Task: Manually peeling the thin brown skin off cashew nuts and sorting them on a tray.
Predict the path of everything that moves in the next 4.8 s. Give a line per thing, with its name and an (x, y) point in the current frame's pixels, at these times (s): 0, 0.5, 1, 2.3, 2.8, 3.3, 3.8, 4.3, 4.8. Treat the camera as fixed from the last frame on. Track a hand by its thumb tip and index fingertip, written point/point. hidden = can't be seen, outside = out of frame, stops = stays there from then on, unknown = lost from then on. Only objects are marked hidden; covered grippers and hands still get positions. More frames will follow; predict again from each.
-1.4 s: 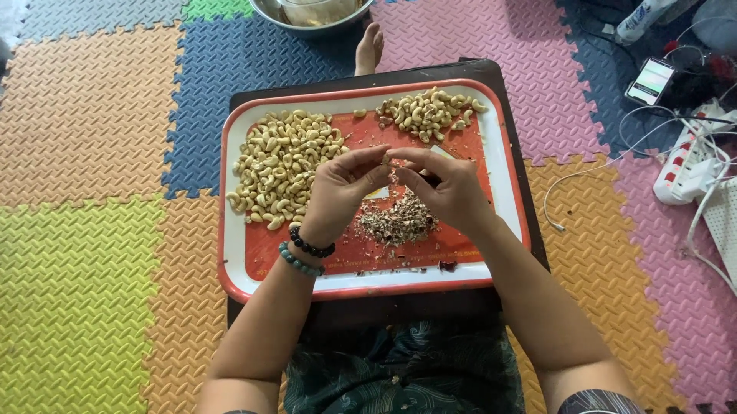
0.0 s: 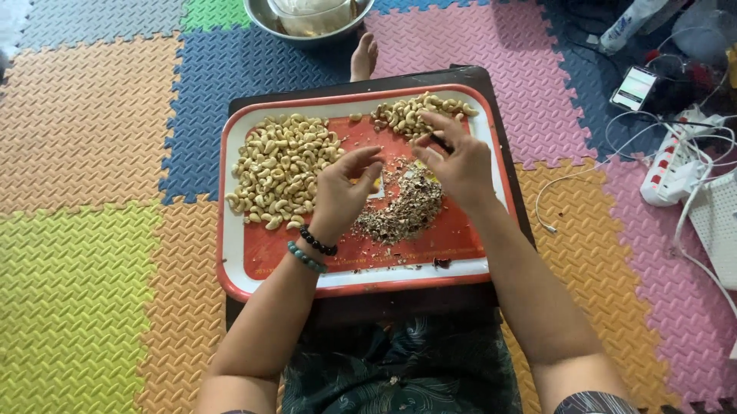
small dark peeling knife: (441, 143) (417, 165) (423, 154) (418, 174) (434, 164) (452, 128) (451, 132) (426, 161) (436, 155)
cashew nut: (415, 143) (397, 165) (378, 161) (382, 162) (379, 161) (366, 149) (361, 144) hidden hidden
cashew nut: hidden hidden hidden hidden hidden hidden (432, 133) (395, 168) (391, 162)
left hand: (380, 165)/(378, 147) (388, 167)/(392, 159) (370, 163)/(372, 156) (378, 161)/(380, 158) (373, 159)/(375, 155) (365, 155)/(361, 142) (363, 153)/(357, 135) (387, 174)/(390, 156) (382, 167)/(388, 153)
right hand: (412, 151)/(420, 111) (389, 177)/(396, 135) (408, 153)/(401, 130) (391, 169)/(388, 156) (409, 154)/(400, 138) (447, 136)/(444, 113) (427, 142)/(433, 114) (395, 176)/(403, 135) (405, 159)/(415, 120)

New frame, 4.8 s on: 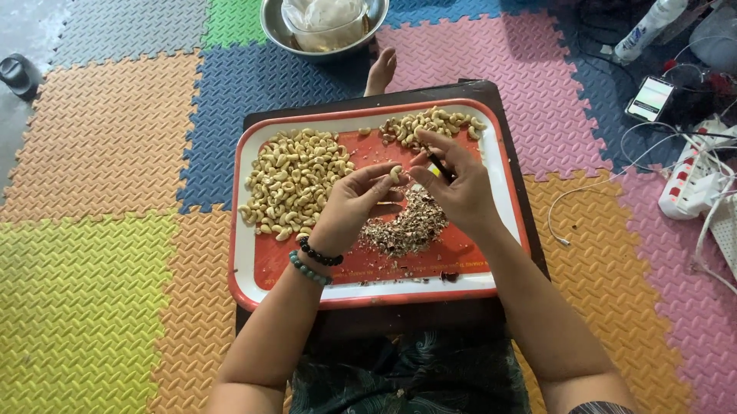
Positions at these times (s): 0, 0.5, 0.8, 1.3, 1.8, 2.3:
small dark peeling knife: (440, 167) (425, 181) stops
right hand: (409, 171)/(419, 132) (405, 175)/(396, 158) (401, 181)/(395, 165) (404, 178)/(393, 166) (401, 176)/(391, 169) (403, 186)/(396, 159)

